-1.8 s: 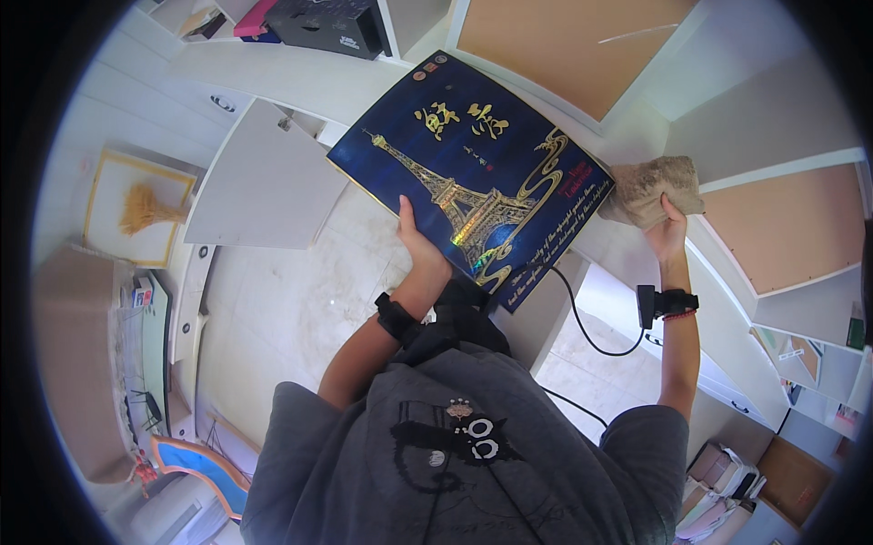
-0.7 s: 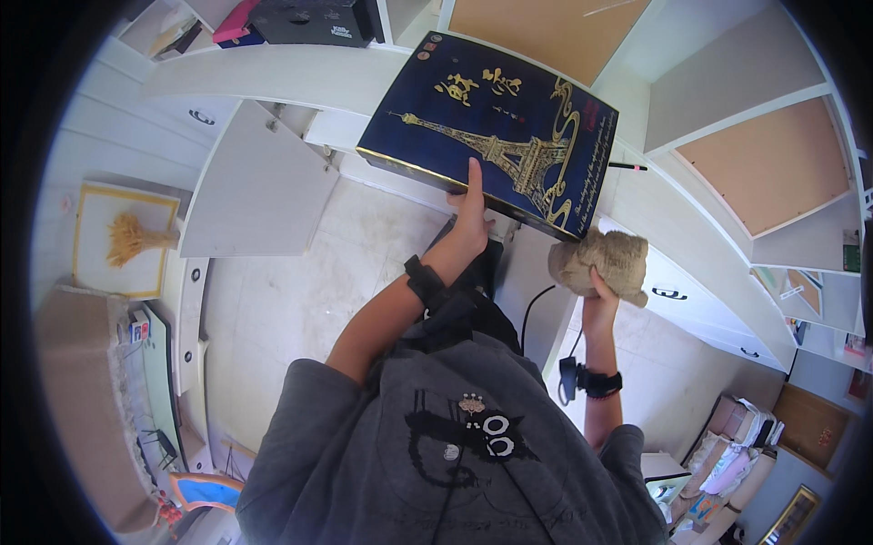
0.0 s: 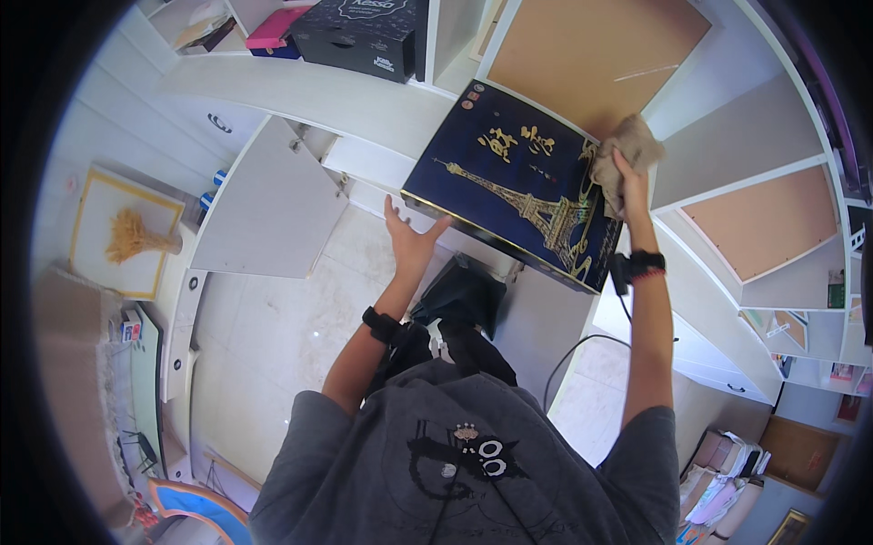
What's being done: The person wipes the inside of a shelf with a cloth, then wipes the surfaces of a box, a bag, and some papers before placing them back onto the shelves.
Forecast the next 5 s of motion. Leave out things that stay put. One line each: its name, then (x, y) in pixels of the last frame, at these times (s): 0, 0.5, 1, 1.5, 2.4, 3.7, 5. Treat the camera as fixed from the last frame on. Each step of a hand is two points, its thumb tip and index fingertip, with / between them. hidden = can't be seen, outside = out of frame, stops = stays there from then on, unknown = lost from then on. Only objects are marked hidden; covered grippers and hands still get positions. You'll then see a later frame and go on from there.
beige cleaning cloth: (622, 161) (474, 91) (453, 199) (530, 331) (475, 347) (474, 331) (540, 274)
teal fabric tote bags: (464, 293) (464, 293) (464, 293) (464, 293) (417, 281) (380, 285) (284, 297)
left hand: (446, 218)/(390, 199) (445, 220)/(402, 191) (434, 228)/(402, 201) (391, 302)/(375, 287) (384, 343)/(380, 343) (454, 354)/(432, 330) (247, 315)/(249, 312)
right hand: (615, 154)/(622, 145) (464, 103)/(482, 85) (446, 200)/(432, 191) (528, 324)/(519, 316) (461, 342)/(465, 338) (461, 329)/(457, 323) (555, 268)/(531, 244)

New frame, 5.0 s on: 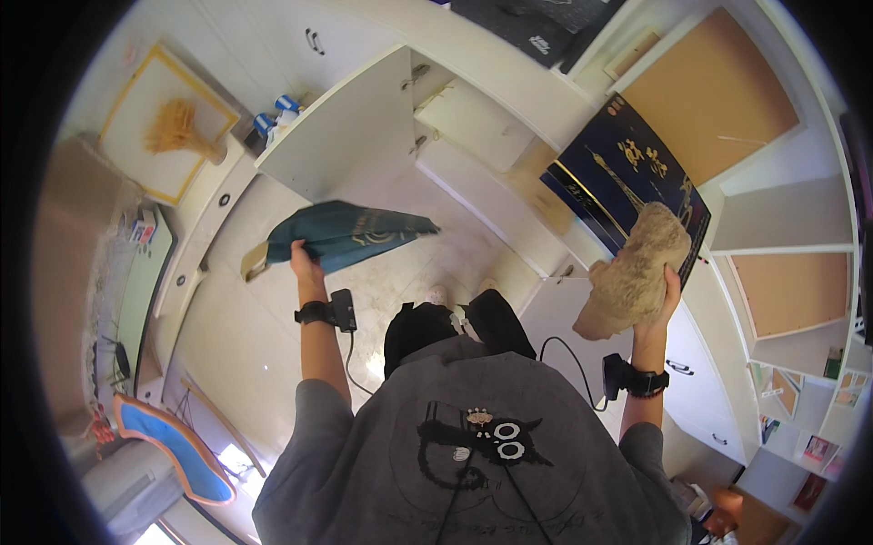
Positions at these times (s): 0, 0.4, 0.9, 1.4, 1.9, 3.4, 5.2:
beige cleaning cloth: (636, 270) (703, 322) (710, 308) (705, 284) stops
teal fabric tote bags: (344, 234) (325, 245) (326, 264) (395, 235) (394, 229) (430, 235) (433, 283)
left hand: (298, 243)/(299, 241) (291, 268)/(284, 264) (282, 272)/(283, 269) (312, 230)/(313, 232) (300, 226)/(319, 207) (432, 341)/(418, 280) (399, 329)/(343, 236)
right hand: (661, 264)/(640, 241) (730, 323)/(722, 299) (722, 295)/(712, 289) (644, 317)/(644, 294) (488, 241)/(488, 197) (454, 206)/(420, 222) (487, 238)/(475, 225)

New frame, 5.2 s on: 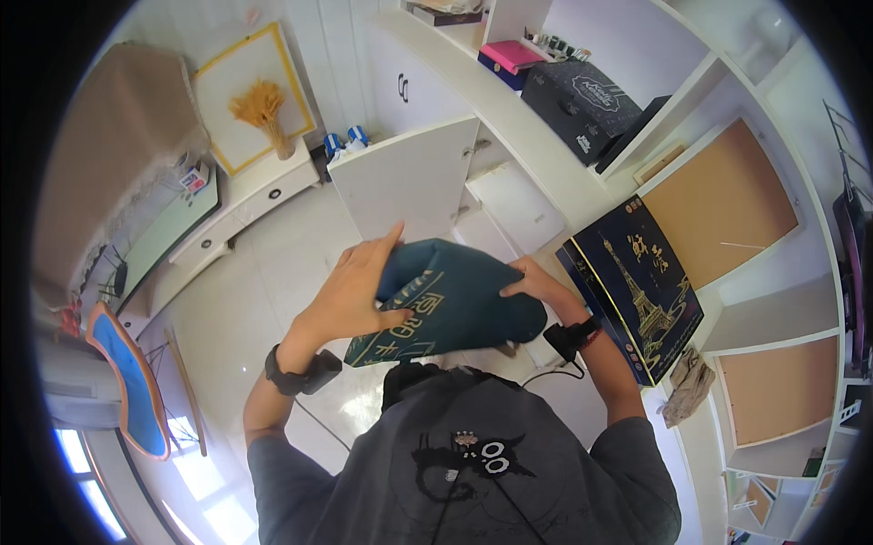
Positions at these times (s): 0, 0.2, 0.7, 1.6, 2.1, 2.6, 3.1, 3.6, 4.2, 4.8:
teal fabric tote bags: (450, 300) (441, 301) (432, 203) (509, 135) (503, 139) (507, 124) (509, 133) stops
left hand: (415, 316)/(405, 222) (392, 272)/(387, 257) (417, 215)/(411, 179) (440, 97)/(420, 99) (480, 139)/(483, 155) (471, 136)/(467, 147) (394, 205)/(391, 211) (370, 305)/(357, 299) (429, 302)/(425, 300) (476, 260)/(476, 268)
right hand: (503, 289)/(495, 276) (492, 291)/(480, 276) (495, 228)/(489, 211) (530, 113)/(534, 105) (522, 146)/(524, 118) (479, 147)/(480, 116) (488, 211)/(502, 190) (483, 253)/(491, 236) (541, 239)/(541, 243) (528, 238)/(529, 236)

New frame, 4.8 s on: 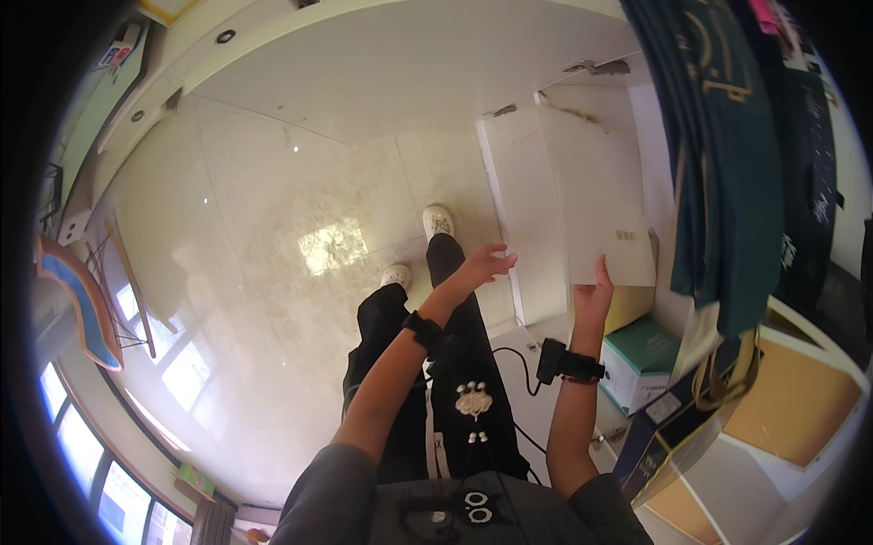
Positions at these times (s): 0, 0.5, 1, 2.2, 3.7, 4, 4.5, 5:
beige cleaning cloth: (646, 480) (646, 480) (646, 480) (646, 480) (654, 458) (657, 457) (622, 473) (599, 519)
white paper bag with rope handles: (600, 191) (430, 325) (353, 391) (342, 288) (397, 347) (384, 387) (402, 422) (392, 419)
left hand: (512, 260)/(504, 254) (375, 311)/(393, 301) (296, 400)/(292, 353) (236, 358)/(221, 338) (255, 441)/(235, 416) (253, 490)/(230, 462) (300, 520)/(271, 496) (303, 508)/(272, 489)
right hand: (602, 258)/(601, 245) (461, 399)/(456, 381) (452, 418)/(426, 393) (691, 441)/(673, 411) (645, 451)/(656, 466) (651, 449)/(660, 464) (625, 474)/(635, 469) (629, 511)/(627, 490)

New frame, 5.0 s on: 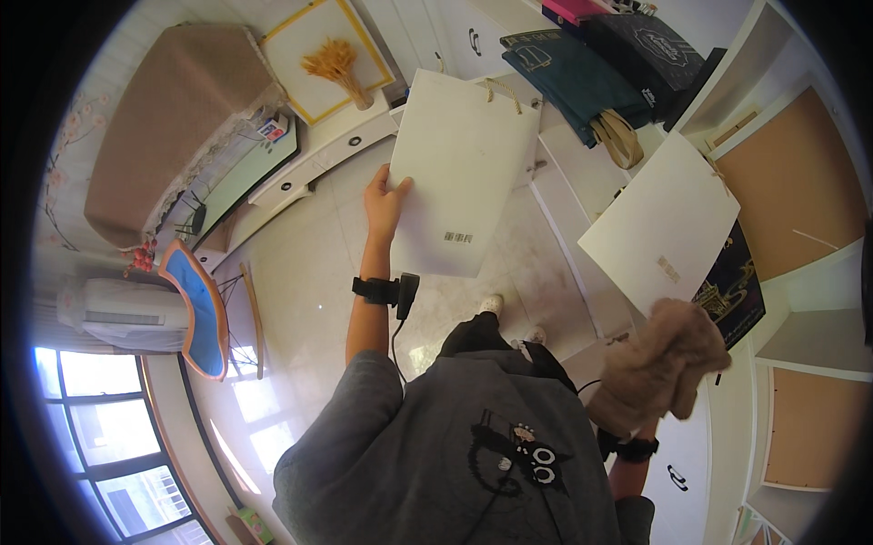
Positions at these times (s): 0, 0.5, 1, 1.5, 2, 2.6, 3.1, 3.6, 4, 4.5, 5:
beige cleaning cloth: (662, 362) (548, 147) (469, 166) (428, 172) (406, 159) (515, 131) (518, 136) (530, 177) (511, 169) (493, 167) (424, 164)
white paper bag with rope handles: (457, 174) (458, 213) (453, 237) (480, 192) (474, 159) (437, 173) (433, 194) (424, 191) (426, 188) (438, 197) (427, 215)
left hand: (414, 179)/(409, 165) (430, 223)/(429, 207) (449, 198)/(453, 157) (431, 174)/(435, 135) (425, 157)/(430, 128) (385, 153)/(385, 113) (388, 169)/(392, 122) (366, 155)/(352, 114) (374, 156)/(347, 122) (390, 147)/(362, 99) (428, 158)/(434, 146)
right hand: (697, 356)/(685, 338) (559, 153)/(541, 146) (475, 157)/(464, 152) (451, 180)/(437, 135) (426, 159)/(425, 127) (553, 121)/(546, 105) (544, 130)/(538, 125) (558, 182)/(544, 175) (526, 152)/(518, 147) (504, 159)/(506, 144) (464, 171)/(461, 123)

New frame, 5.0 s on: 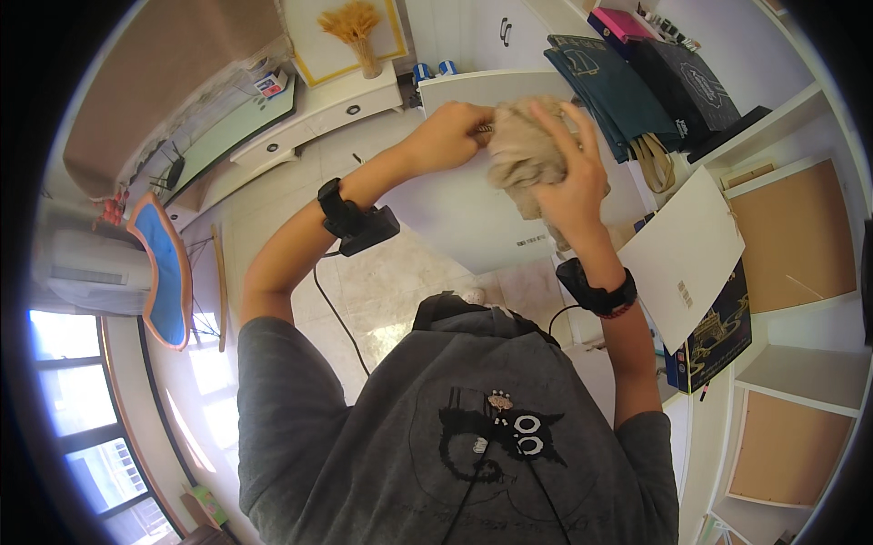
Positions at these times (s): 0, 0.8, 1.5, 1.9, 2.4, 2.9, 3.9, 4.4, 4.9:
beige cleaning cloth: (527, 153) (538, 137) (557, 138) (509, 122) (589, 167) (464, 145) (488, 127) (623, 170) (616, 162)
white paper bag with rope handles: (477, 204) (474, 172) (477, 158) (473, 173) (476, 116) (502, 89) (527, 69) (488, 66) (471, 93)
left hand: (493, 142)/(499, 131) (483, 102)/(486, 87) (467, 116)/(475, 97) (465, 110)/(472, 96) (367, 69)/(371, 58) (391, 66)/(393, 53) (392, 61)/(401, 52) (329, 75)/(342, 68) (341, 108)/(363, 100)
right hand: (536, 166)/(550, 115) (553, 161)/(544, 96) (559, 142)/(557, 100) (517, 147)/(512, 94) (584, 156)/(603, 142) (482, 154)/(466, 110) (506, 143)/(499, 96) (614, 181)/(610, 167) (620, 168)/(614, 153)

